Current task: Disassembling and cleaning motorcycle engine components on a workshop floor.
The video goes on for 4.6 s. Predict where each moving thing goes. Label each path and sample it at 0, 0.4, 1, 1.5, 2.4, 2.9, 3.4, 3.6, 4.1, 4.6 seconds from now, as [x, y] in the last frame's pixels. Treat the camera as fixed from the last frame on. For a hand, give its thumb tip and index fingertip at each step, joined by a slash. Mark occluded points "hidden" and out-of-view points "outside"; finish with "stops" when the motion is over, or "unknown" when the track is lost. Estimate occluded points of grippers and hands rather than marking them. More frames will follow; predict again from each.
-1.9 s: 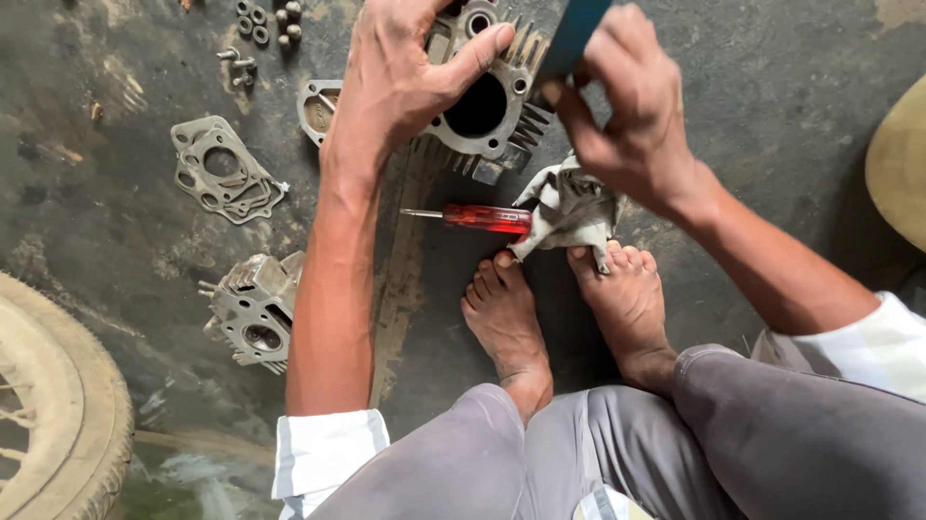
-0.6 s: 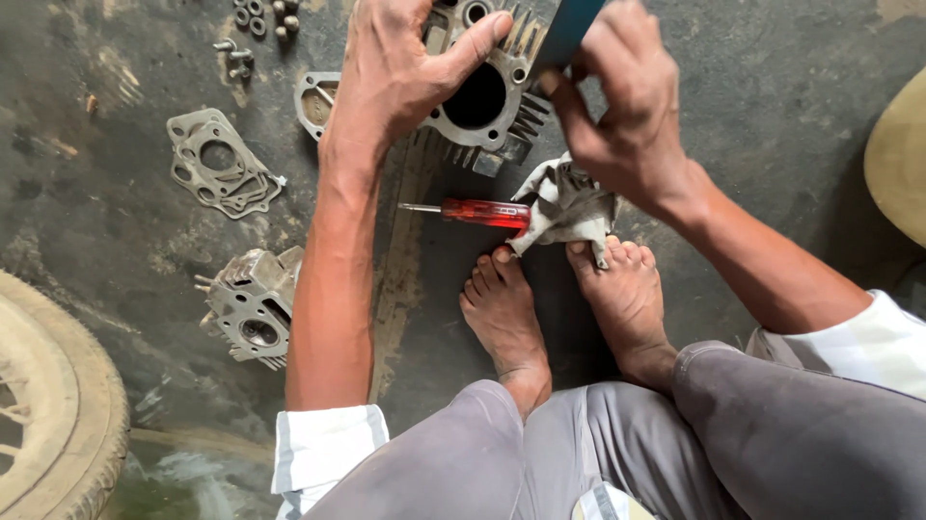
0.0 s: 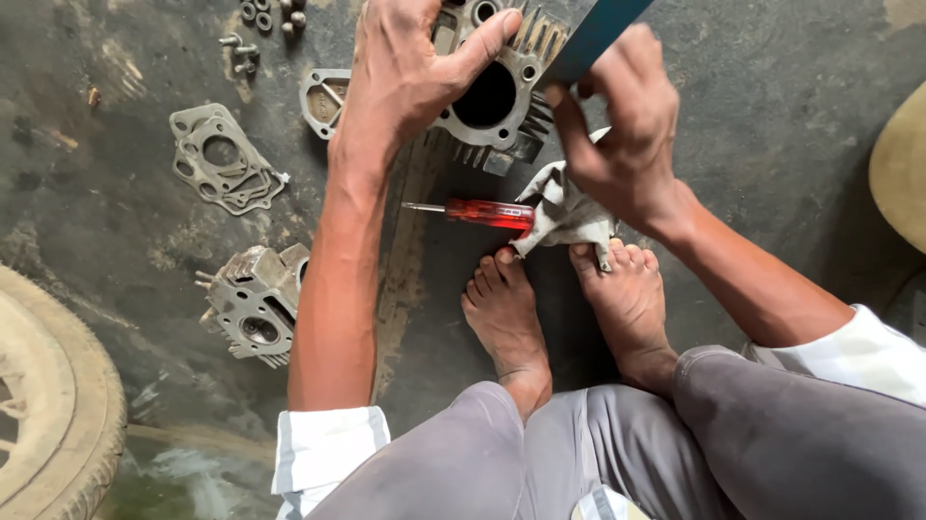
finned metal engine cylinder block: [485, 81] [481, 79] [482, 77] [483, 78] [468, 92] [465, 90] [462, 84] stops
blue hacksaw blade scraper: [596, 32] [591, 22] [600, 20] [598, 34] outside [533, 41] [524, 24] [542, 8] stops
left hand: [506, 32]/outside [496, 41]/outside [486, 30]/outside [493, 36]/outside [457, 13]/[434, 3] [487, 10]/[453, 12] [483, 3]/[450, 2] [483, 3]/[452, 2] [481, 7]/[457, 3] [476, 10]/[455, 0]
right hand: [561, 84]/[564, 65] [561, 74]/[566, 60] [560, 71]/[567, 59] [548, 86]/[550, 74] [519, 87]/[523, 64] [520, 103]/[519, 85] [511, 99]/[512, 78] [520, 93]/[520, 79] [522, 87]/[513, 60] [530, 85]/[525, 74]

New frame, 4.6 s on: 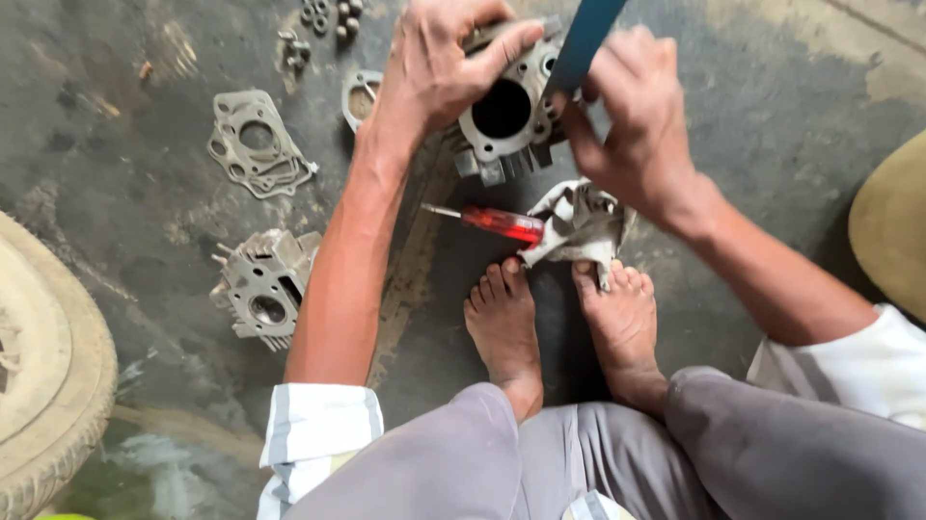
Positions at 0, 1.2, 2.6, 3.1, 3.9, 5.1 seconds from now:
blue hacksaw blade scraper: [584, 38] [600, 40] [566, 120] [575, 106] [577, 109] [584, 109]
left hand: [532, 33]/[511, 24] [486, 99]/[435, 48] [513, 92]/[476, 20] [513, 92]/[476, 21] [515, 93]/[481, 22] [518, 97]/[486, 32]
right hand: [567, 107]/[567, 95] [561, 108]/[571, 98] [544, 154]/[548, 138] [547, 149]/[552, 133] [557, 149]/[557, 138] [563, 155]/[559, 126]

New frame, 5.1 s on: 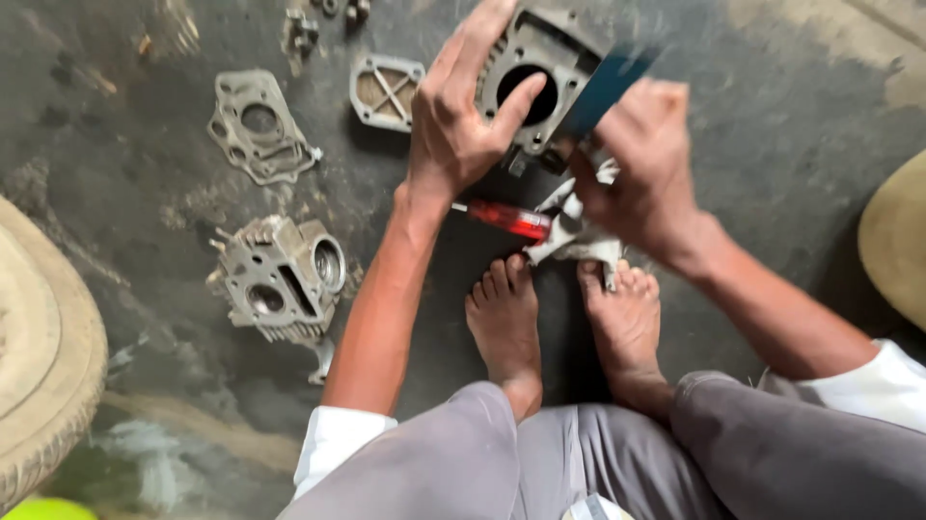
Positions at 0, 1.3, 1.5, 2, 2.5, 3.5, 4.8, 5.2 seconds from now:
blue hacksaw blade scraper: [605, 94] [636, 46] [634, 51] [609, 78] [594, 99] [603, 110] [640, 46] [650, 61]
right hand: [579, 141]/[579, 111] [580, 120]/[589, 117] [577, 117]/[587, 114] [567, 124]/[578, 111] [558, 138]/[563, 124] [574, 133]/[586, 130] [586, 116]/[595, 99] [589, 135]/[599, 121]

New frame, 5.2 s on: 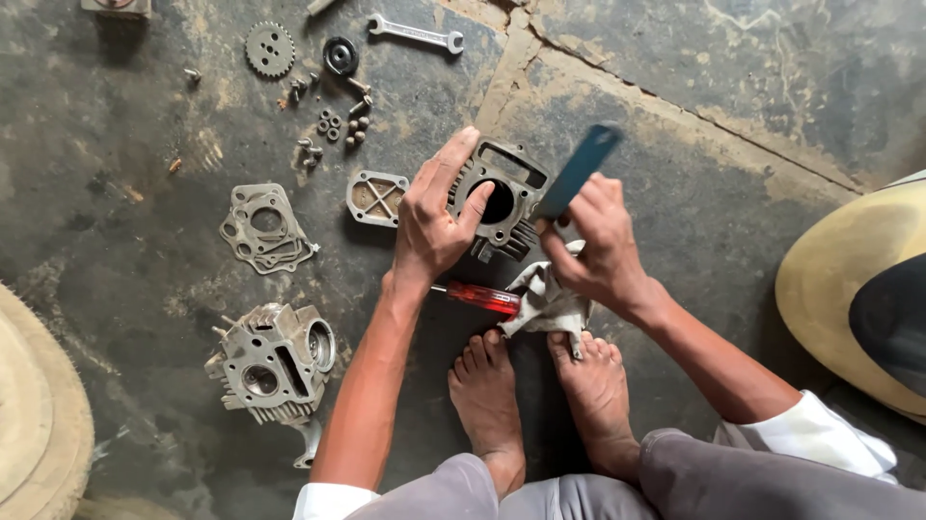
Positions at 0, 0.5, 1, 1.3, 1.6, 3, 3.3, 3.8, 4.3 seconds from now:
blue hacksaw blade scraper: [577, 172] [553, 171] [545, 181] [584, 157] [578, 168] [568, 185] [570, 176] [585, 149] [549, 163]
left hand: [485, 184]/[471, 131] [484, 184]/[472, 132] [490, 188]/[486, 133] [493, 191]/[483, 127] [493, 189]/[482, 130] [492, 186]/[478, 131] [491, 187]/[477, 132] [491, 190]/[479, 134] [500, 192]/[473, 104]
right hand: [540, 225]/[546, 214] [535, 213]/[539, 199] [538, 224]/[541, 215] [554, 213]/[561, 205] [553, 213]/[560, 205] [540, 217]/[545, 214] [539, 213]/[546, 207] [552, 196]/[562, 192] [531, 209]/[530, 186]

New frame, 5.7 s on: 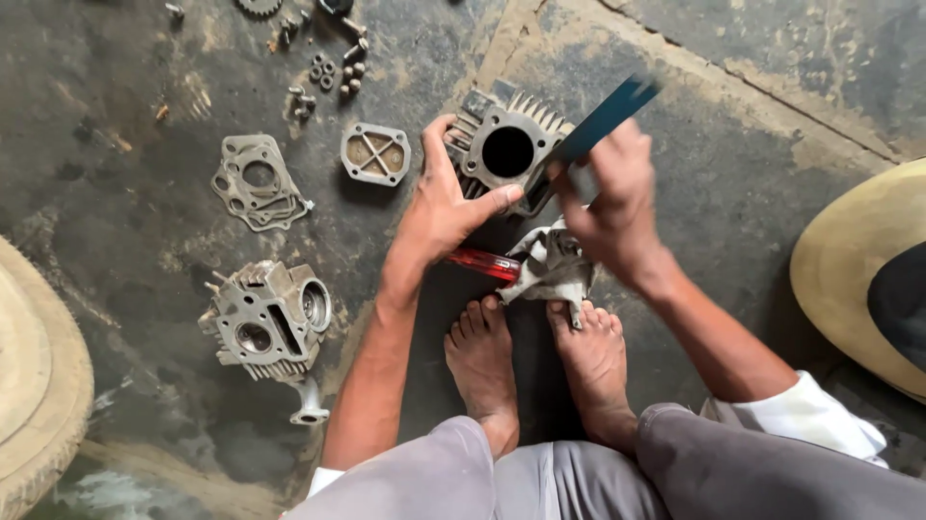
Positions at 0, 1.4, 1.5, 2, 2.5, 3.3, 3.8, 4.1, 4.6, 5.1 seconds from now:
blue hacksaw blade scraper: [602, 121] [607, 124] [574, 164] [590, 149] [610, 136] [600, 146] [570, 156] [544, 130] [536, 123] [544, 125]
right hand: [552, 172]/[559, 166] [552, 177]/[556, 170] [540, 188]/[546, 176] [546, 182]/[556, 172] [550, 178]/[559, 170] [542, 182]/[550, 174] [525, 189]/[533, 180] [516, 186]/[516, 163] stops

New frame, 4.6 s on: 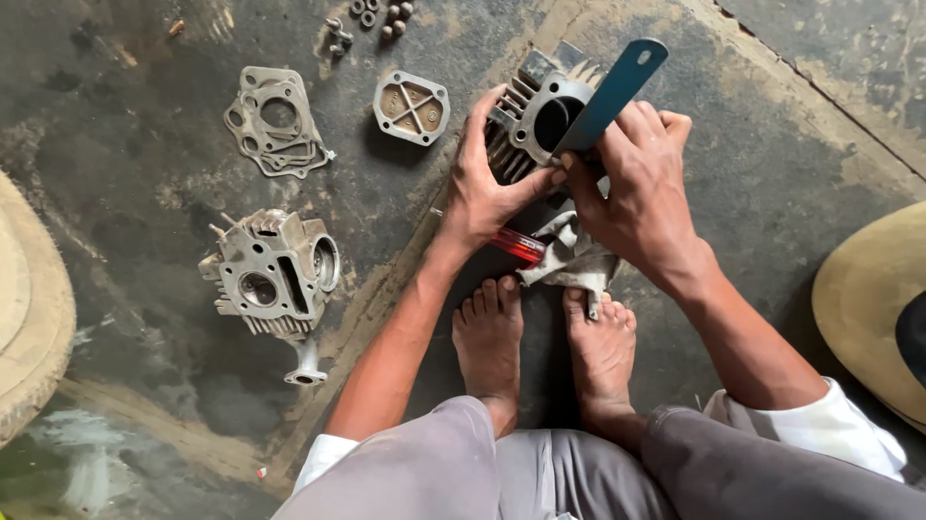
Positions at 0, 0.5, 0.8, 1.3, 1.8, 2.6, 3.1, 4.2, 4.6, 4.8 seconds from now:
finned metal engine cylinder block: [557, 124] [558, 126] [559, 126] [560, 125] [558, 127] [558, 125] [567, 129] [570, 147] stops
blue hacksaw blade scraper: [611, 97] [619, 100] [625, 103] [624, 101] [612, 107] [590, 121] [578, 113] [586, 135] [623, 111] [616, 113]
left hand: [564, 176]/[500, 85] [565, 177]/[502, 86] [564, 177]/[504, 87] [565, 178]/[502, 88] [564, 179]/[502, 90] [565, 181]/[506, 89] [547, 177]/[537, 66] [540, 189]/[579, 81] [538, 193]/[544, 71] [548, 194]/[518, 107]
right hand: [572, 161]/[576, 134] [575, 162]/[582, 138] [576, 163]/[583, 141] [575, 161]/[581, 137] [574, 167]/[577, 140] [578, 162]/[578, 145] [569, 149]/[569, 134] [580, 164]/[577, 157] [577, 148]/[584, 140] [576, 154]/[581, 140]

